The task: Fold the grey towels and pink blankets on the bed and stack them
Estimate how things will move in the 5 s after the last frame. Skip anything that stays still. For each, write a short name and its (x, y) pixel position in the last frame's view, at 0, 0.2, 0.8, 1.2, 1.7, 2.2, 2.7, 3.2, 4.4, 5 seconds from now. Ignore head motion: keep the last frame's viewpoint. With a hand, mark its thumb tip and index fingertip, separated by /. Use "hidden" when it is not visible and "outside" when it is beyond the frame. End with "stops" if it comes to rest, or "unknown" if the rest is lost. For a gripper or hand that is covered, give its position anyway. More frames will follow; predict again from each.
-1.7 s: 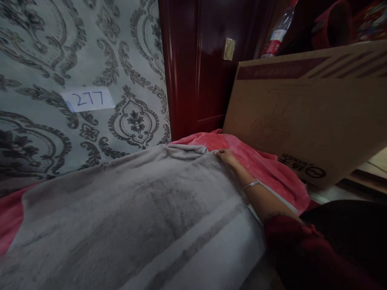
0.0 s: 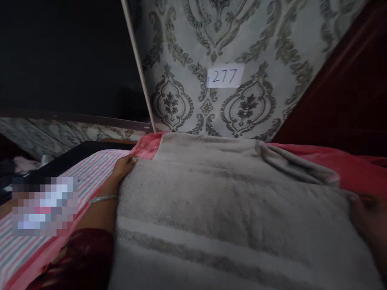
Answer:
grey towel with striped border: (233, 230) (222, 228) (213, 213) (213, 213) (213, 213) (213, 213) (213, 213) (213, 213) (213, 213) (210, 218)
left hand: (137, 160)/(137, 162) (135, 159)/(134, 161) (212, 200)/(210, 180) (210, 197)/(210, 178) (213, 196)/(212, 177) (218, 211)/(214, 186) (153, 178)/(155, 166) (135, 204)/(141, 186) outside/(141, 252) (113, 289)/(132, 270)

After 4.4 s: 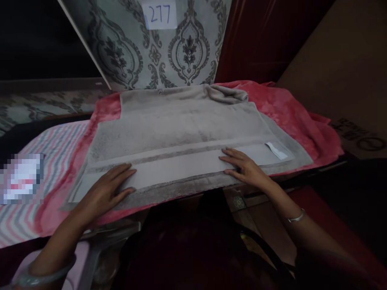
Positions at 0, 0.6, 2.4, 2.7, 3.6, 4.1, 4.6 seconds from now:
grey towel with striped border: (178, 145) (178, 145) (191, 138) stops
left hand: (132, 191)/(135, 172) (124, 190)/(132, 181) (164, 153)/(171, 139) (192, 137)/(192, 127) (189, 141)/(189, 128) (167, 130)/(164, 121) (114, 132)/(107, 128)
right hand: (224, 171)/(218, 159) (228, 169)/(220, 168) (249, 140)/(246, 132) (225, 131)/(227, 121) (229, 116)/(232, 111) (230, 118)/(233, 114) (230, 120)/(232, 114)

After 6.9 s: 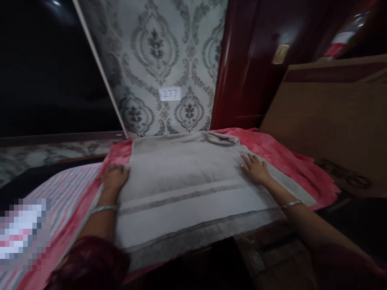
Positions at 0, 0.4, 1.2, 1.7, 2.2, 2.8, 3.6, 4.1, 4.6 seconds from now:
grey towel with striped border: (187, 187) (187, 187) (187, 187) (187, 187) (187, 187) (187, 187) (187, 187) (187, 187) (196, 191)
left hand: (128, 167)/(123, 168) (139, 183)/(130, 173) (119, 198)/(114, 188) (115, 213)/(106, 202) (114, 215)/(104, 206) (113, 212)/(103, 203) (95, 219)/(91, 216) (93, 234)/(82, 243) (91, 233)/(80, 247)
right hand: (240, 164)/(239, 156) (164, 192)/(158, 180) (167, 173)/(164, 165) (155, 165)/(154, 159) (120, 183)/(118, 177) (174, 176)/(173, 168) (205, 191)/(201, 182) (160, 242)/(155, 240) (161, 237)/(161, 239)

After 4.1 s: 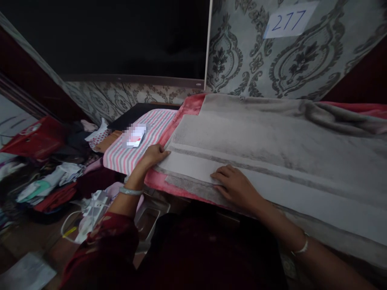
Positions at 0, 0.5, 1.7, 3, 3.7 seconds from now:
grey towel with striped border: (263, 161) (263, 163) (269, 161) (278, 174) (279, 178)
left hand: (169, 152)/(163, 154) (169, 151)/(162, 155) (205, 116)/(203, 118) (285, 109)/(278, 111) (291, 120)/(280, 121)
right hand: (215, 184)/(211, 180) (217, 181)/(215, 182) (235, 148)/(230, 137) (293, 170)/(297, 151) (306, 179)/(299, 165)

